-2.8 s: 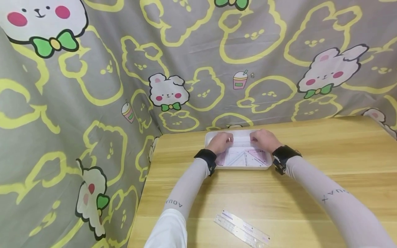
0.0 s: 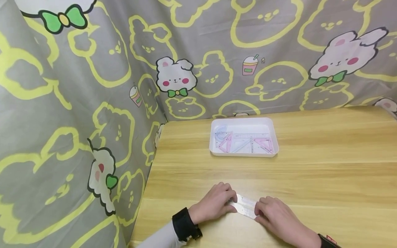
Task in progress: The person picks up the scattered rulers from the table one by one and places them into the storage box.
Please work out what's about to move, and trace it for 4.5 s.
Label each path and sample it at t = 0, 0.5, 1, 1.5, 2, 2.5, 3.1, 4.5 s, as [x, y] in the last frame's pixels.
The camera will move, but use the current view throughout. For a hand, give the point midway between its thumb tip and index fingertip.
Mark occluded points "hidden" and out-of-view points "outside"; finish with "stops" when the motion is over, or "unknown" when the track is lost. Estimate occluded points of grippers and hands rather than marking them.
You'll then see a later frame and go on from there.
clear straight ruler: [244, 211] [247, 203] [249, 191] [250, 176] [247, 143] [247, 134] [248, 128] [249, 131]
left hand: [240, 209] [242, 205] [243, 194] [247, 180] [243, 148] [243, 135] [245, 128] [239, 140]
right hand: [260, 219] [261, 209] [261, 191] [260, 175] [259, 147] [260, 134] [260, 128] [267, 161]

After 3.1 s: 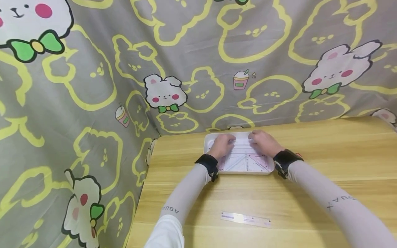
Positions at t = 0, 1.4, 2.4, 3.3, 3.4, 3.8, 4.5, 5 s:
clear ruler with purple markings: [246, 219] [246, 219] [244, 222] [241, 218] [241, 218] [240, 218] [236, 171] [238, 149]
left hand: [239, 142] [232, 157] [235, 223] [232, 218] [232, 218] [233, 217] [232, 173] [232, 149]
right hand: [255, 142] [261, 179] [262, 225] [259, 223] [258, 225] [256, 224] [251, 176] [251, 150]

